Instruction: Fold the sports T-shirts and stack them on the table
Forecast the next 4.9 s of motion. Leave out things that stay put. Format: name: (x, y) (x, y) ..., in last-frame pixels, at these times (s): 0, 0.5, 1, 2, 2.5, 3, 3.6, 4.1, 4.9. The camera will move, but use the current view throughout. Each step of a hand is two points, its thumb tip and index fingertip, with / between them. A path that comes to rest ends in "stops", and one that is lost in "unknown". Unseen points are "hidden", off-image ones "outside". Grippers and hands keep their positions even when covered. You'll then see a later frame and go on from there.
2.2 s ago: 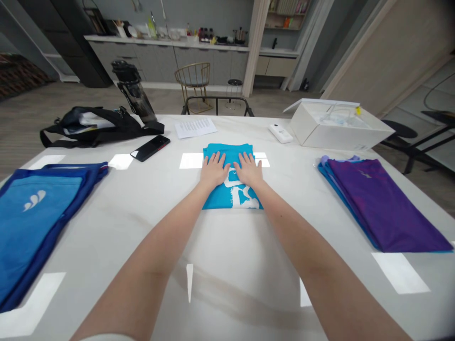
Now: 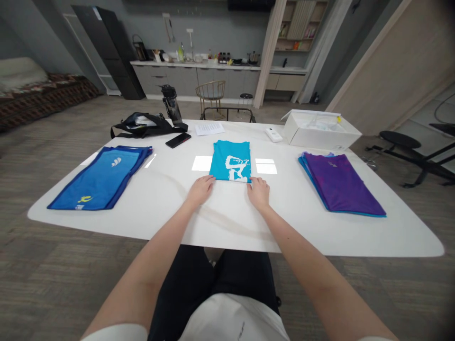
turquoise T-shirt with white graphic: (231, 160) (231, 161) (228, 181) (228, 188) (234, 181) (380, 169) (409, 222) (354, 172) (336, 181)
left hand: (211, 184)/(215, 179) (208, 177)/(211, 177) (201, 207)/(204, 208) (216, 165)/(212, 161) (222, 152)/(221, 152) (338, 130)/(338, 127) (365, 189)/(358, 186) unknown
right hand: (250, 183)/(250, 179) (251, 182)/(250, 181) (254, 209)/(251, 210) (241, 165)/(243, 163) (260, 162)/(260, 159) outside outside (372, 148)/(382, 139) (358, 197)/(357, 188)

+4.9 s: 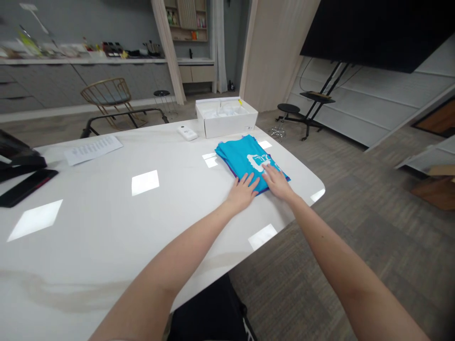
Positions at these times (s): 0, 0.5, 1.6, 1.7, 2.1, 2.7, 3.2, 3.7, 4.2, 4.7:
blue Yantai Marathon T-shirt: outside outside hidden hidden hidden (58, 262) (78, 264) outside (60, 326) outside
left hand: (256, 191)/(259, 179) (155, 217)/(164, 213) outside outside outside (161, 223)/(168, 213) (118, 228)/(122, 227) (77, 312)/(86, 301) (95, 268)/(104, 255) (18, 340)/(33, 327)
right hand: (266, 172)/(265, 163) (187, 209)/(186, 206) outside outside outside (200, 191)/(198, 189) (162, 214)/(164, 211) (126, 291)/(130, 294) (110, 261)/(108, 255) (53, 294)/(81, 283)

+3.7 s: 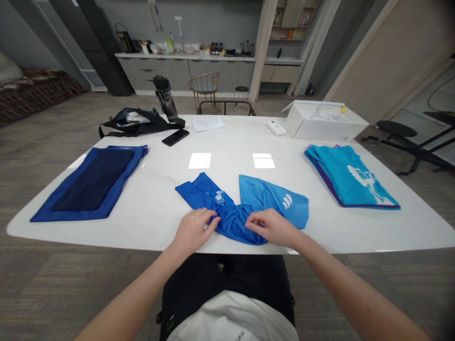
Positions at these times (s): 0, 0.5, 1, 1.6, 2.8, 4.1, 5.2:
blue Yantai Marathon T-shirt: (240, 214) (241, 220) (230, 224) (229, 223) (221, 203) (245, 172) (244, 173)
left hand: (218, 220)/(217, 218) (215, 202)/(218, 197) (198, 217)/(201, 215) (200, 206)/(198, 207) (136, 181)/(137, 180) (213, 130)/(210, 127) (226, 171)/(231, 165)
right hand: (247, 225)/(246, 229) (224, 202)/(222, 198) (212, 203)/(217, 206) (214, 204)/(220, 208) (281, 174)/(284, 176) (266, 134)/(269, 134) (260, 179)/(263, 179)

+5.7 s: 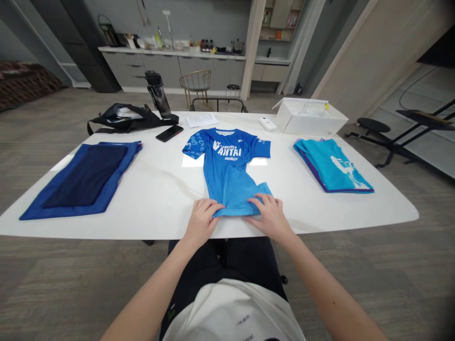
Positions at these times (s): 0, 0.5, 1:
blue Yantai Marathon T-shirt: (229, 172) (225, 178) (229, 182)
left hand: (217, 211)/(224, 208) (168, 228)/(180, 225) (164, 240)/(173, 236)
right hand: (252, 214)/(249, 202) (284, 216)/(277, 210) (304, 233)/(294, 230)

